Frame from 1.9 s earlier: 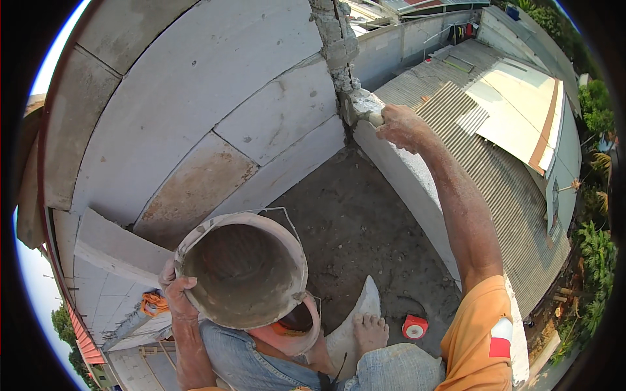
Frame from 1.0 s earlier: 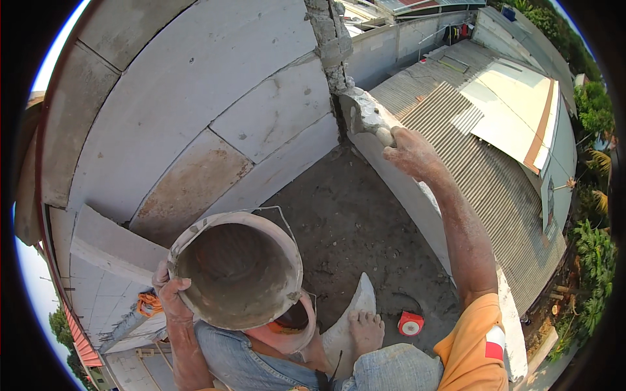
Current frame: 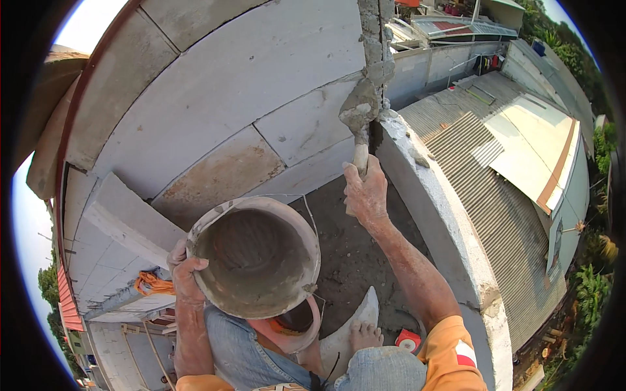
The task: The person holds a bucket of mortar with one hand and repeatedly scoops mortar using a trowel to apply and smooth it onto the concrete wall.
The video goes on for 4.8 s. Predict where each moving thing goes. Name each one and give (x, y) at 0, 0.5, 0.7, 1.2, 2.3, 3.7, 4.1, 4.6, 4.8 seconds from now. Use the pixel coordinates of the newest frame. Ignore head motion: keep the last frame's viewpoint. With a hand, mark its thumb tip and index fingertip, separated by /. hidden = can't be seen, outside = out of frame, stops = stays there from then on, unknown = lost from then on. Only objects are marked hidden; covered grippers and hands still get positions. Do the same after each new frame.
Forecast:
mortar-coated pink bucket: (254, 258) (256, 256) (254, 257) (258, 253) (254, 258) (236, 248) (238, 251) (248, 231) (251, 235)
wooden-handled trowel: (361, 127) (375, 94) (398, 56) (393, 52) (368, 127) (309, 233) (298, 279) (337, 280) (412, 313)
left hand: (199, 263)/(201, 235) (199, 264)/(200, 232) (201, 263)/(201, 231) (206, 260)/(208, 224) (224, 252)/(222, 219) (219, 256)/(206, 220) (215, 258)/(203, 222) (200, 243)/(197, 232) (201, 240)/(199, 230)
right hand: (347, 161)/(354, 165) (361, 131)/(366, 131) (395, 98)/(404, 87) (421, 95)/(432, 71) (401, 163)/(407, 127) (343, 232)/(333, 202) (326, 294)/(327, 269) (361, 318)/(360, 300) (409, 344)/(414, 325)

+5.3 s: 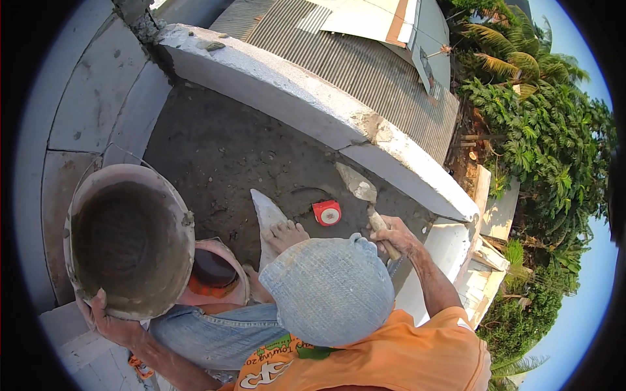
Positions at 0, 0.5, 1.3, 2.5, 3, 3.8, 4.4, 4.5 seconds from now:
mortar-coated pink bucket: (129, 241) (134, 247) (144, 248) (141, 249) (122, 265) (114, 265) (130, 244) (131, 244)
wooden-handled trowel: (370, 199) (379, 171) (386, 165) (402, 166) (198, 194) (196, 246) (366, 183) (367, 181)
left hand: (96, 289)/(91, 278) (101, 298)/(94, 284) (110, 303)/(89, 282) (114, 296)/(95, 260) (117, 292)/(88, 255) (118, 298)/(86, 269) (104, 303)/(97, 286) (105, 303)/(98, 286)
right hand: (373, 235)/(371, 226) (393, 197)/(387, 193) (399, 190)/(400, 189) (414, 214)/(412, 197) (258, 169)/(210, 150) (240, 241)/(210, 221) (374, 220)/(380, 209) (375, 217)/(382, 208)

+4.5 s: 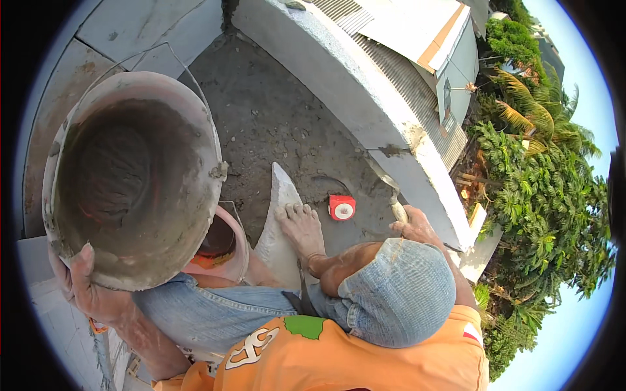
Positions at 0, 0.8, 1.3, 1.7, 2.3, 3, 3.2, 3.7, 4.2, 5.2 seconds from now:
mortar-coated pink bucket: (133, 181) (135, 184) (130, 188) (135, 186) (137, 192) (141, 193) (140, 193) (144, 193) stops
wooden-handled trowel: (392, 186) (408, 177) (407, 170) (394, 181) (401, 194) (397, 188) (392, 189) (395, 181) (390, 176) (424, 187)
left hand: (81, 249)/(77, 224) (84, 256)/(82, 237) (85, 261)/(79, 240) (88, 253)/(79, 231) (87, 256)/(79, 244) (89, 265)/(89, 248) (88, 265)/(88, 250) (93, 269)/(92, 251) (85, 255)/(77, 229) (91, 250)/(78, 212)
right hand: (392, 222)/(399, 215) (410, 208)/(415, 209) (411, 208)/(415, 208) (398, 212)/(403, 211) (398, 223)/(404, 221) (289, 221)/(290, 211) (288, 221)/(286, 211) (290, 224)/(290, 214) (366, 205)/(374, 201) (415, 217)/(422, 215)

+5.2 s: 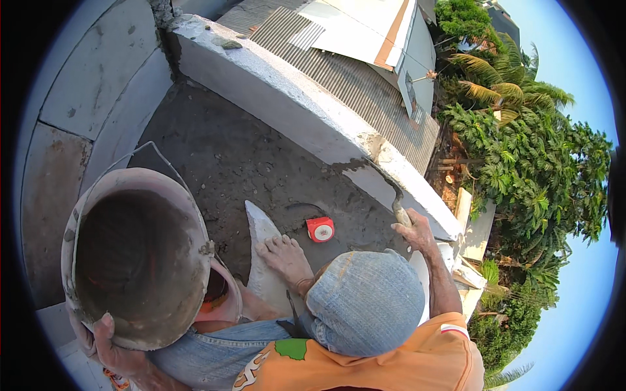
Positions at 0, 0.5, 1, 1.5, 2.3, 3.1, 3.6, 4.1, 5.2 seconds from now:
mortar-coated pink bucket: (136, 258) (137, 258) (131, 265) (135, 263) (142, 256) (137, 254) (126, 270) (118, 271) (122, 264)
wooden-handled trowel: (396, 193) (393, 186) (373, 188) (409, 176) (408, 165) (368, 176) (305, 80) (261, 59) (178, 19)
left hand: (98, 316)/(78, 284) (102, 319)/(79, 275) (109, 317)/(82, 264) (103, 317)/(82, 273) (101, 310)/(82, 262) (100, 308)/(79, 256) (106, 319)/(77, 268) (105, 320)/(73, 271) (93, 307)/(74, 273)
right hand: (393, 223)/(401, 219) (395, 217)/(403, 217) (372, 231)/(377, 229) (409, 192)/(406, 200) (399, 183)/(400, 190) (377, 202)/(379, 208) (311, 94)/(315, 107) (265, 68)/(272, 80) (160, 51)/(167, 58)

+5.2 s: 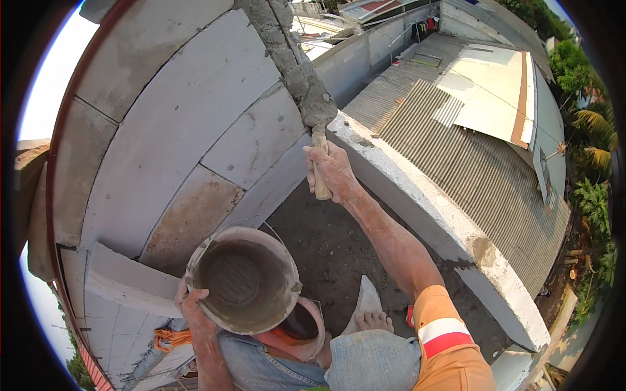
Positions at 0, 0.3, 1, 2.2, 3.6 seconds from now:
mortar-coated pink bucket: (243, 281) (239, 280) (244, 276) (249, 276) (256, 270)
wooden-handled trowel: (318, 121) (304, 106) (309, 113) (341, 141) (347, 240)
left hand: (202, 292)/(199, 266) (200, 293)/(195, 271) (203, 290)/(199, 265) (207, 292)/(201, 262) (214, 280)/(212, 253)
right hand: (306, 146)/(312, 152) (286, 138)/(297, 138) (305, 149)/(317, 137) (335, 181)/(346, 171) (347, 276)/(356, 263)

